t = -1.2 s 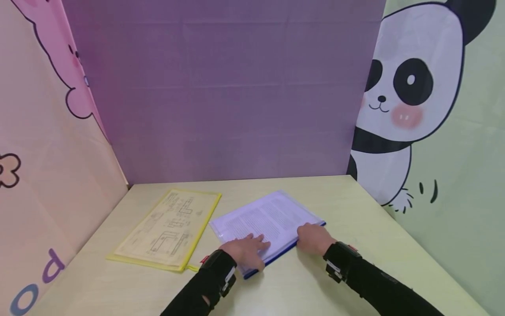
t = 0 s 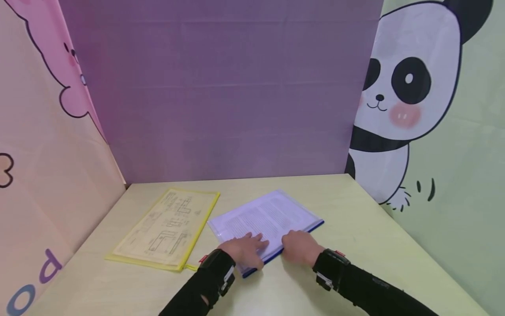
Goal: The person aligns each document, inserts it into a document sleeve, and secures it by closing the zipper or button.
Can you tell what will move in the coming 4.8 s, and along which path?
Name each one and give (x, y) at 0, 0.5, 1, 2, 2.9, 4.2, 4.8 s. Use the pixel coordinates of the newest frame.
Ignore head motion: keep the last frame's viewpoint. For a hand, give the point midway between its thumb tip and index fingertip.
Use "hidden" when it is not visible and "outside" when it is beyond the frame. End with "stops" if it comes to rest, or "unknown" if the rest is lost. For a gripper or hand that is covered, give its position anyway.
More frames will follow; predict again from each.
purple zippered document sleeve: (265, 226) (265, 226) (265, 226) (264, 226) (249, 225) stops
right hand: (289, 250) (288, 251) (278, 259) (272, 266) (291, 240) (290, 244) (291, 246)

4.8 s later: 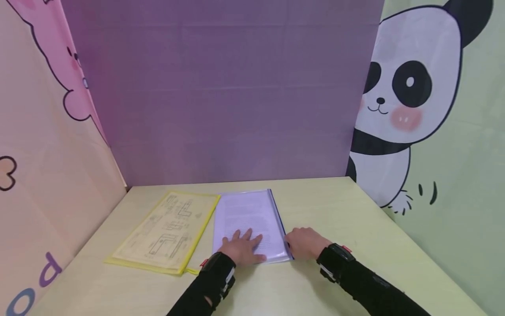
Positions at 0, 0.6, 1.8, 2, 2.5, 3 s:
right hand: (292, 249) (294, 254) (297, 256) (297, 258) (297, 262) (299, 263)

